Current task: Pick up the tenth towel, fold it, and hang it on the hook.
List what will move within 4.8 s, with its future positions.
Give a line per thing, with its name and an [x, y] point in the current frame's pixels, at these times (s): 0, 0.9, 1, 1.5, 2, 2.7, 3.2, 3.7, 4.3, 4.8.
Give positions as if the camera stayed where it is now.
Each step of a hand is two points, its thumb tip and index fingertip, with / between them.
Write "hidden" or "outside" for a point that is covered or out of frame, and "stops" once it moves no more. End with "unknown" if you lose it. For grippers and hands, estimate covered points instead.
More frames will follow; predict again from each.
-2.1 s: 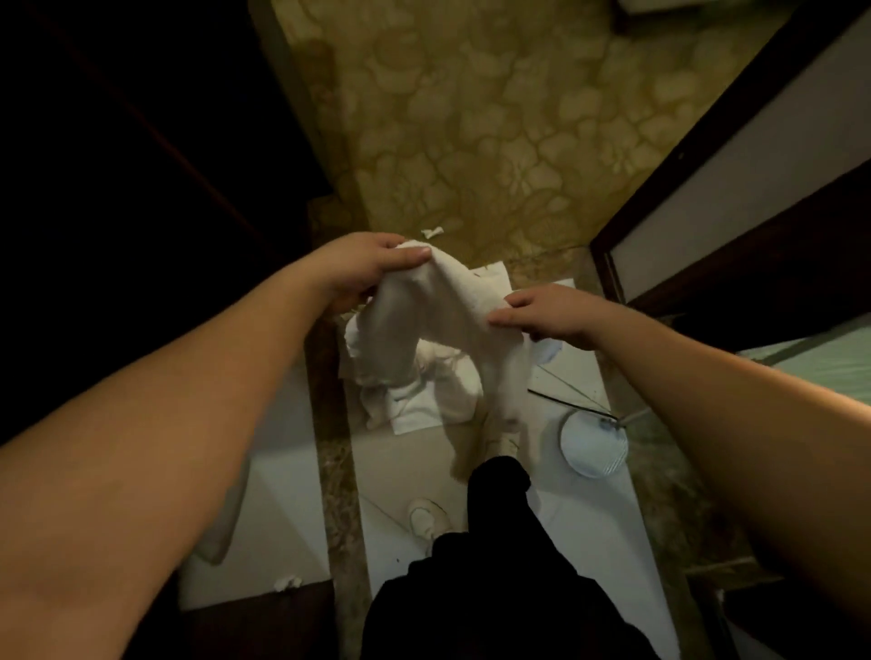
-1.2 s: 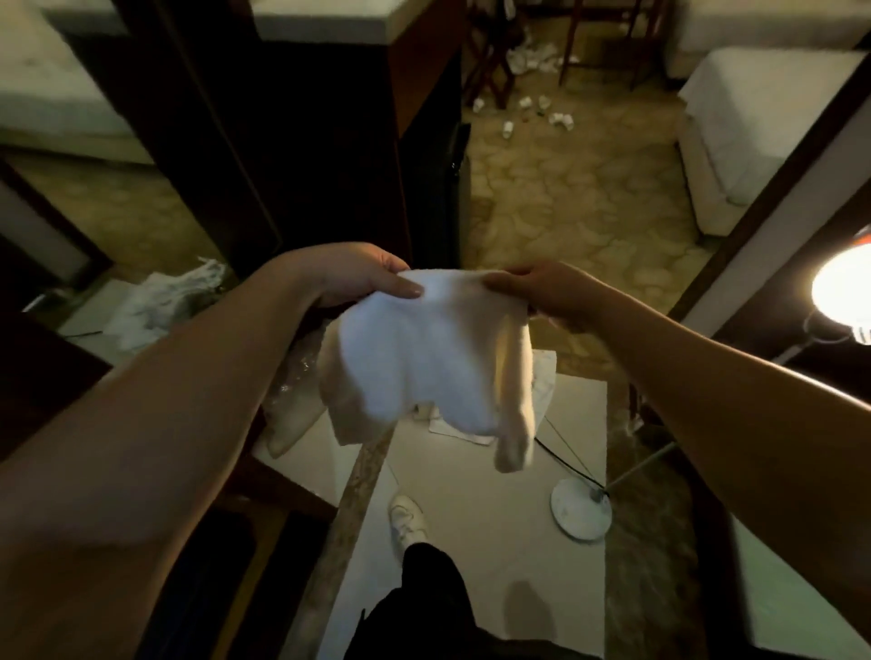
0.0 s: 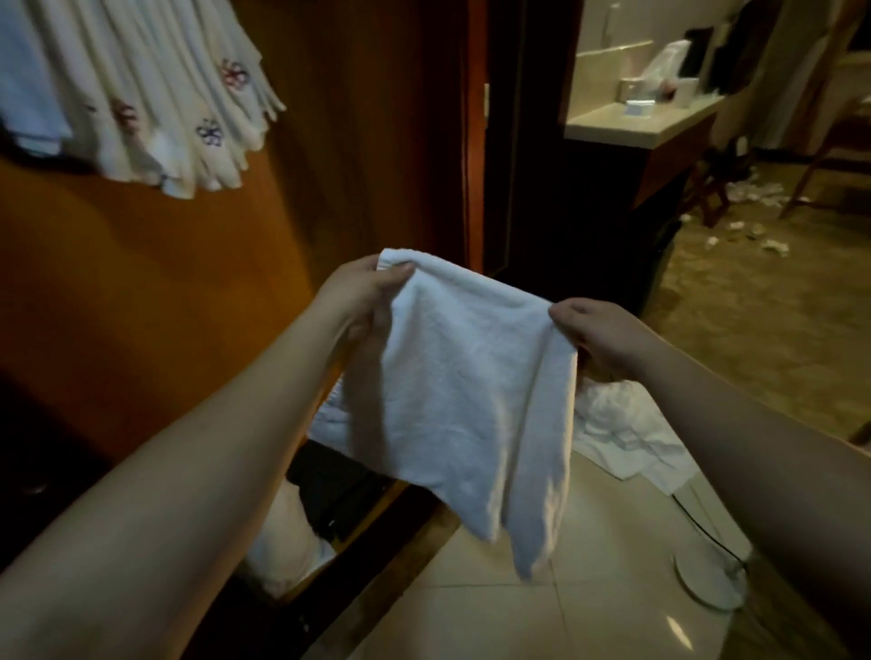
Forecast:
white towel with embroidered flower: [463, 395] [337, 448] [351, 435] [394, 430] [373, 444] [378, 577] outside outside outside outside
left hand: [412, 274]/[415, 272] [306, 368]/[312, 363] [285, 399]/[286, 393] [214, 426]/[199, 444] [155, 372]/[140, 399] [296, 440]/[322, 449] [404, 469]/[412, 475] [378, 504]/[403, 498] [390, 497]/[426, 485] [426, 520]/[413, 486]
right hand: [544, 308]/[537, 322] [357, 258]/[354, 276] [376, 235]/[372, 254] [476, 228]/[466, 237] [508, 248]/[506, 253] [415, 413]/[395, 427] [443, 475]/[430, 498] [410, 518]/[388, 500] [428, 492]/[431, 493] [462, 497]/[467, 491]

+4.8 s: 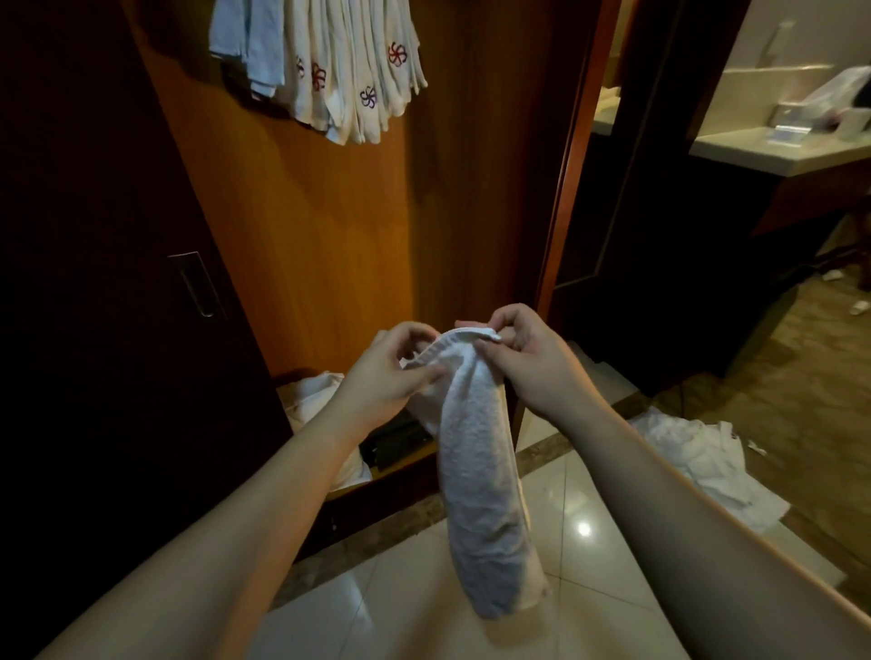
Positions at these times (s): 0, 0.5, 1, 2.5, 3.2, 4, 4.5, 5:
white towel with embroidered flower: [479, 463] [485, 444] [446, 416] [465, 367] [439, 373] [465, 432] [461, 445] [456, 459]
left hand: [449, 363]/[446, 336] [389, 363]/[386, 328] [344, 295]/[355, 256] [381, 216]/[396, 210] [369, 240]/[386, 234] [446, 348]/[460, 329] unknown
right hand: [475, 339]/[479, 327] [540, 326]/[545, 315] [525, 305]/[539, 301] [551, 225]/[566, 222] [515, 266]/[498, 276] [474, 341]/[436, 350] unknown

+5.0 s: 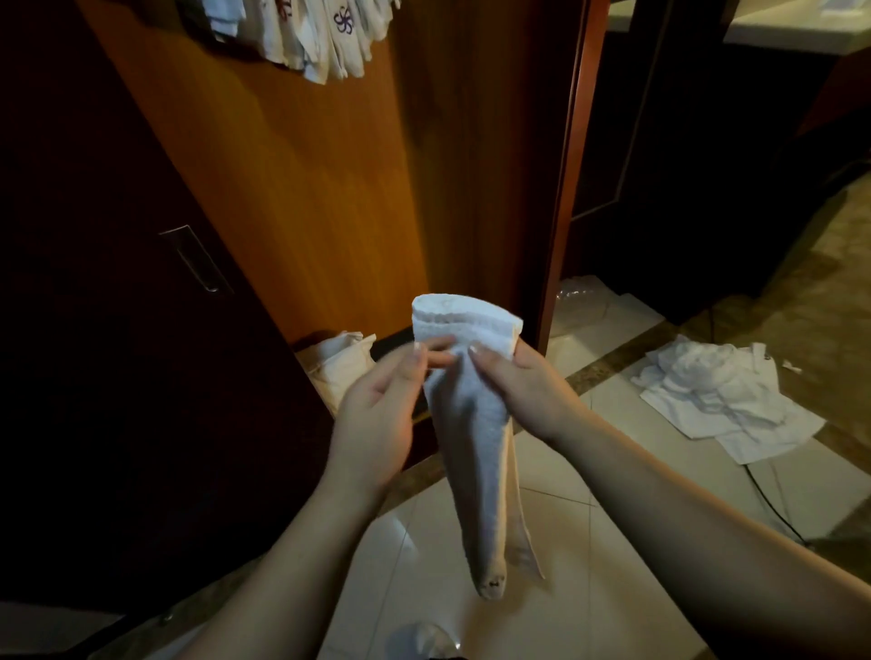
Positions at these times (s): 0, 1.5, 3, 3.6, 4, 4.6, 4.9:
white towel with embroidered flower: [474, 422] [446, 327] [461, 192] [450, 188] [473, 121] [465, 73] outside
left hand: [439, 356]/[464, 354] [413, 173]/[405, 200] [402, 174]/[440, 201] [428, 217]/[441, 233] [472, 188]/[400, 116] [381, 278]/[365, 266] [381, 193]/[404, 246]
right hand: [466, 344]/[447, 345] [447, 333]/[440, 326] [493, 24]/[456, 80] outside/[462, 20] outside/[401, 7] [457, 7]/[459, 48] outside/[407, 19]

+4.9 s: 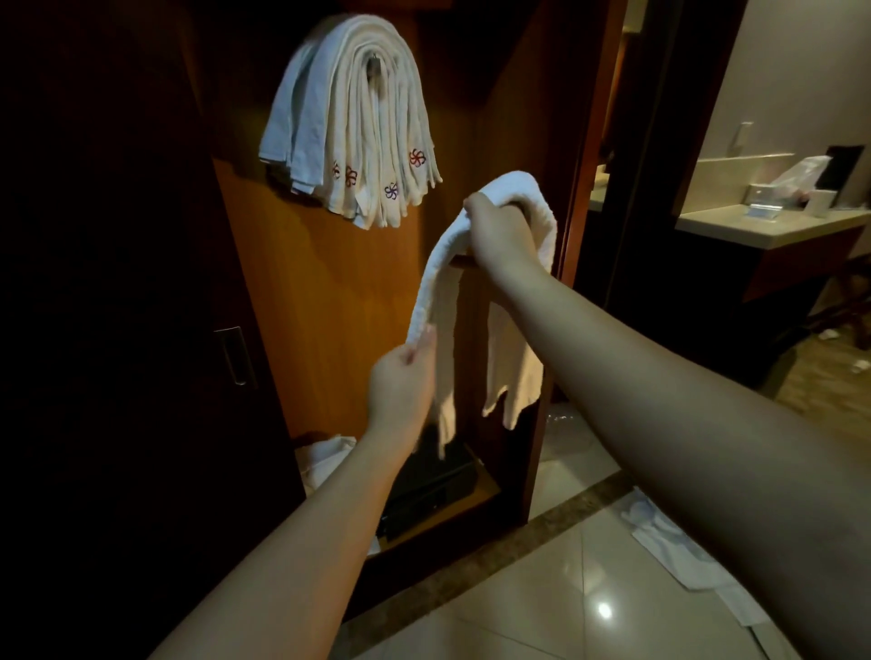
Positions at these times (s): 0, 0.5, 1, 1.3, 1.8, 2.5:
white towel with embroidered flower: [497, 197] [462, 178] [387, 134] [381, 92] [381, 34] outside
left hand: [428, 327]/[437, 367] [384, 219]/[410, 242] [333, 139]/[352, 144] [321, 79]/[345, 103] [309, 0]/[322, 46] outside
right hand: [467, 199]/[463, 223] [451, 169]/[447, 187] [441, 133]/[430, 164] [441, 88]/[434, 116] [443, 14]/[427, 36] outside

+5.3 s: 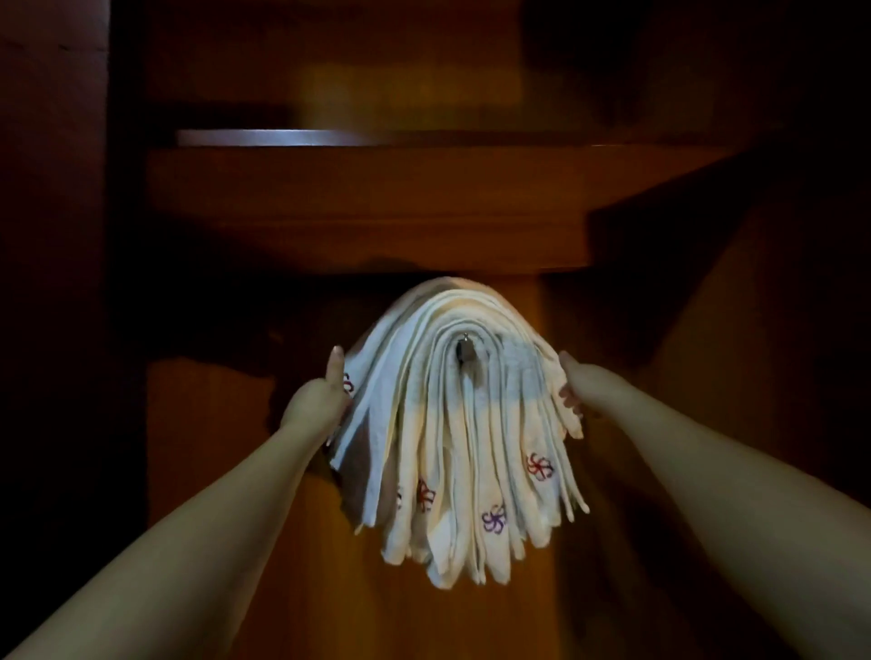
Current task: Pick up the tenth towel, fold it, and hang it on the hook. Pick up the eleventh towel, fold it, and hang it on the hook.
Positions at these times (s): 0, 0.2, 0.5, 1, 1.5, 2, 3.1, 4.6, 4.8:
white towel with embroidered flower: [435, 288] [429, 295] [366, 364] stops
right hand: [562, 353]/[559, 399] [570, 378]/[572, 418] [601, 580]/[615, 552] unknown

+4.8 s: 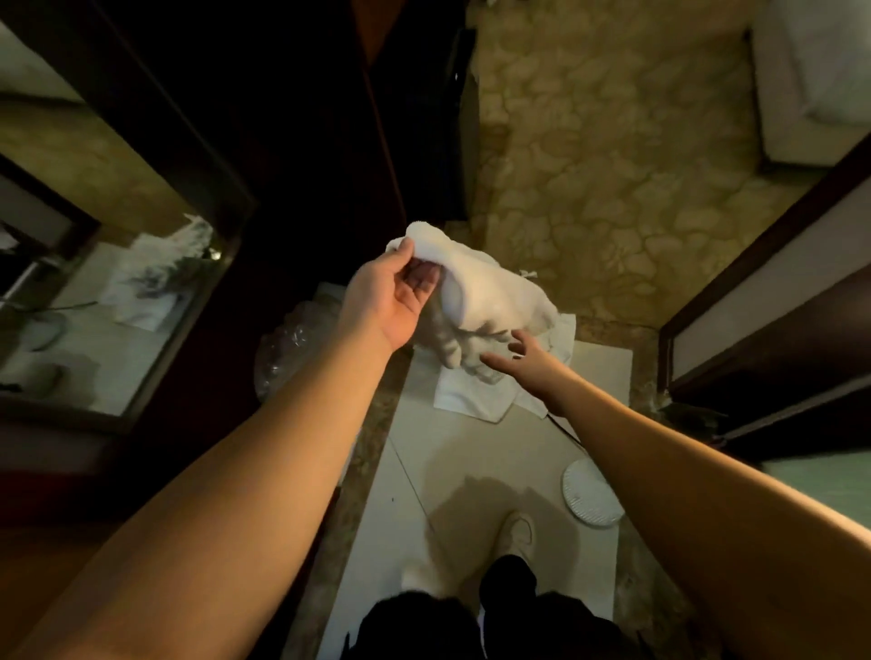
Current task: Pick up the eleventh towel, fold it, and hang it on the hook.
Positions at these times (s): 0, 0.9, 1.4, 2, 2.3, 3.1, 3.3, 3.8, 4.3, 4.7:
right hand: [478, 352]/[510, 330] outside outside unknown

